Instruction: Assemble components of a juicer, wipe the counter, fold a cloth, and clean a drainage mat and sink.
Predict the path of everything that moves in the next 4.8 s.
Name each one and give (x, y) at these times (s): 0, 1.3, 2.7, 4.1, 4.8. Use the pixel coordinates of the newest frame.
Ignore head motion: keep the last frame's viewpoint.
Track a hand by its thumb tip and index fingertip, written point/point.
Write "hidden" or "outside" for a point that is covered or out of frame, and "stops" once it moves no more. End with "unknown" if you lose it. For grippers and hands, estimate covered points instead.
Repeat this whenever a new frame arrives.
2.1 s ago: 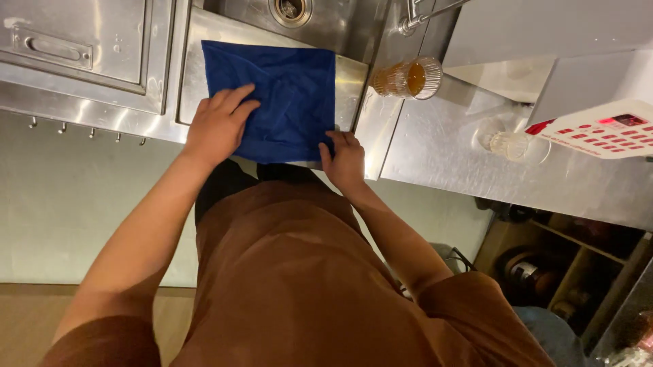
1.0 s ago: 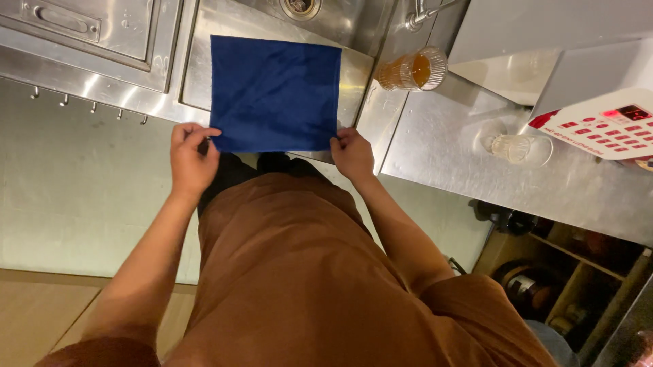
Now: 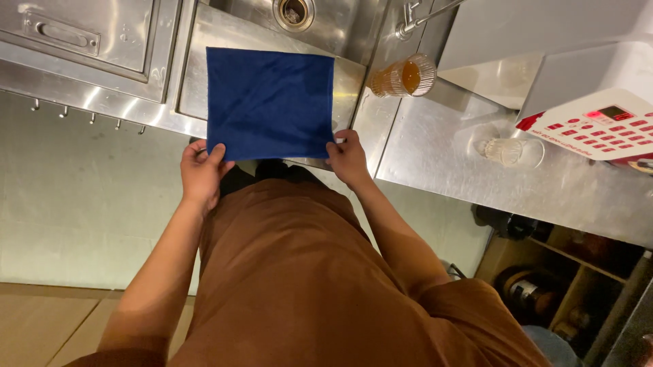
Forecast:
blue cloth: (270, 105) (286, 49) (279, 78) (277, 85) (286, 75)
left hand: (220, 144)/(211, 144) (189, 21)/(187, 5) (218, 49)/(212, 45) (270, 42)/(267, 41) (289, 18)/(282, 11)
right hand: (330, 144)/(337, 137) (382, 40)/(381, 26) (335, 54)/(337, 47) (326, 84)/(327, 72) (353, 161)/(354, 153)

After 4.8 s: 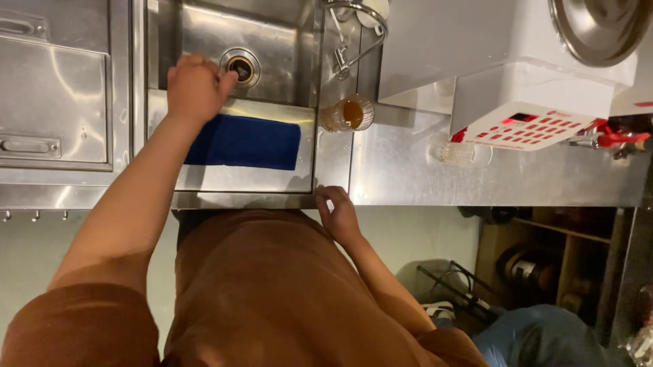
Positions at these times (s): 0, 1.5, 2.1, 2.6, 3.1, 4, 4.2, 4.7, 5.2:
left hand: (229, 85)/(221, 80) outside outside outside unknown
right hand: (316, 197)/(316, 188) outside outside outside unknown

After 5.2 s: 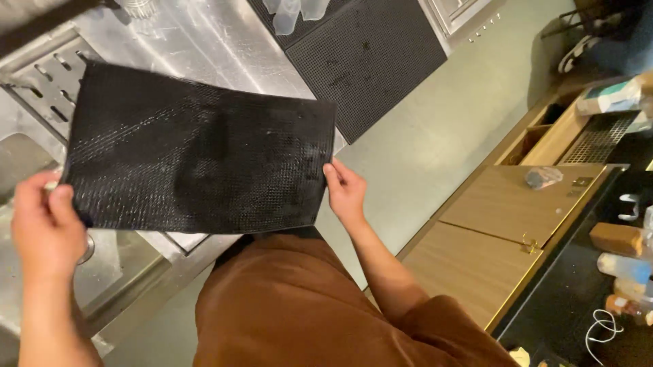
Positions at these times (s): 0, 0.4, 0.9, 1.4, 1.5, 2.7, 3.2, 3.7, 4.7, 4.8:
black ribbed drainage mat: (202, 153) (248, 101) (249, 103) (214, 83) stops
left hand: (62, 193)/(57, 190) (155, 46)/(157, 42) (152, 45)/(150, 41) (142, 230)/(115, 229) (75, 334)/(69, 337) outside outside outside stops
right hand: (324, 168)/(326, 159) (318, 174)/(315, 178) (312, 164)/(314, 172) (254, 199)/(265, 208) (189, 219)/(192, 218) outside outside outside outside outside

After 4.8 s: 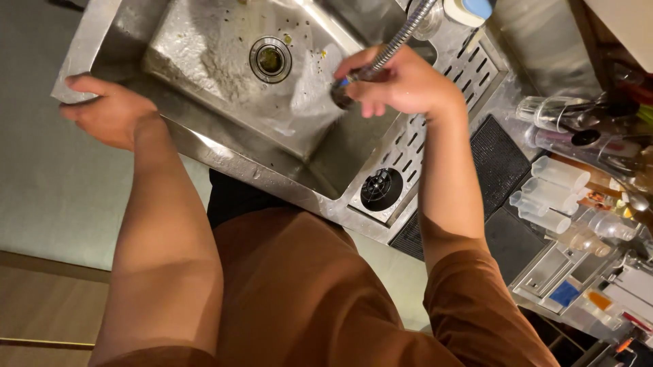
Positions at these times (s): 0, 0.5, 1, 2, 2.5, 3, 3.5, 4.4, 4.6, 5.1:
chrome faucet sprayer with flexible hose: (347, 92) (409, 44) (363, 78) (360, 6) (377, 43) (363, 55) (355, 22) (308, 53) (346, 89) (363, 93)
right hand: (353, 91)/(338, 75) (401, 48)/(402, 30) (362, 71)/(355, 57) (359, 8)/outside (373, 37)/(369, 27) (361, 48)/(355, 40) (351, 17)/(348, 5) (315, 42)/(299, 34) (351, 76)/(337, 72) (367, 82)/(354, 76)

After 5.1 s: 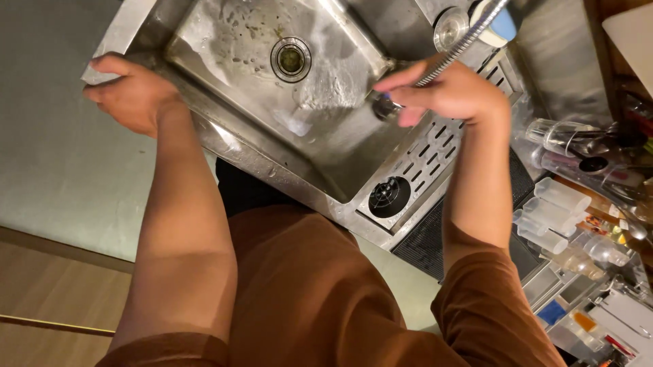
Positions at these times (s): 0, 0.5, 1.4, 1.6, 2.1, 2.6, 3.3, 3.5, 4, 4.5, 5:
chrome faucet sprayer with flexible hose: (387, 104) outside (339, 51) (379, 91) (409, 72) (344, 52) (353, 13) (343, 26) (347, 27) (355, 29) (397, 74)
right hand: (395, 95)/(381, 88) outside (353, 43)/(339, 30) (383, 79)/(372, 72) (410, 65)/(404, 57) (354, 46)/(345, 33) (361, 7)/(358, 8) (353, 21)/(346, 6) (355, 20)/(352, 12) (362, 23)/(360, 20) (400, 65)/(394, 54)

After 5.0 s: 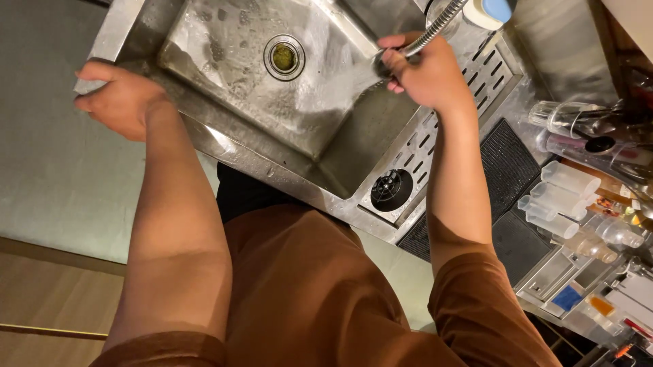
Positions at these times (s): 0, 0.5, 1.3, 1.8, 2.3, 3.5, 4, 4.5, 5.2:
chrome faucet sprayer with flexible hose: (387, 63) (364, 28) (387, 76) stops
left hand: (79, 72)/(90, 97) (79, 72)/(93, 97) (75, 72)/(89, 98) (74, 65)/(89, 93) (74, 69)/(84, 95) (69, 64)/(86, 88) stops
right hand: (388, 54)/(382, 43) (368, 24)/(366, 9) (420, 61)/(408, 33) outside (301, 60)/(301, 52) (275, 50)/(282, 58) (290, 50)/(292, 58) (291, 57)/(288, 54) (282, 50)/(284, 52)

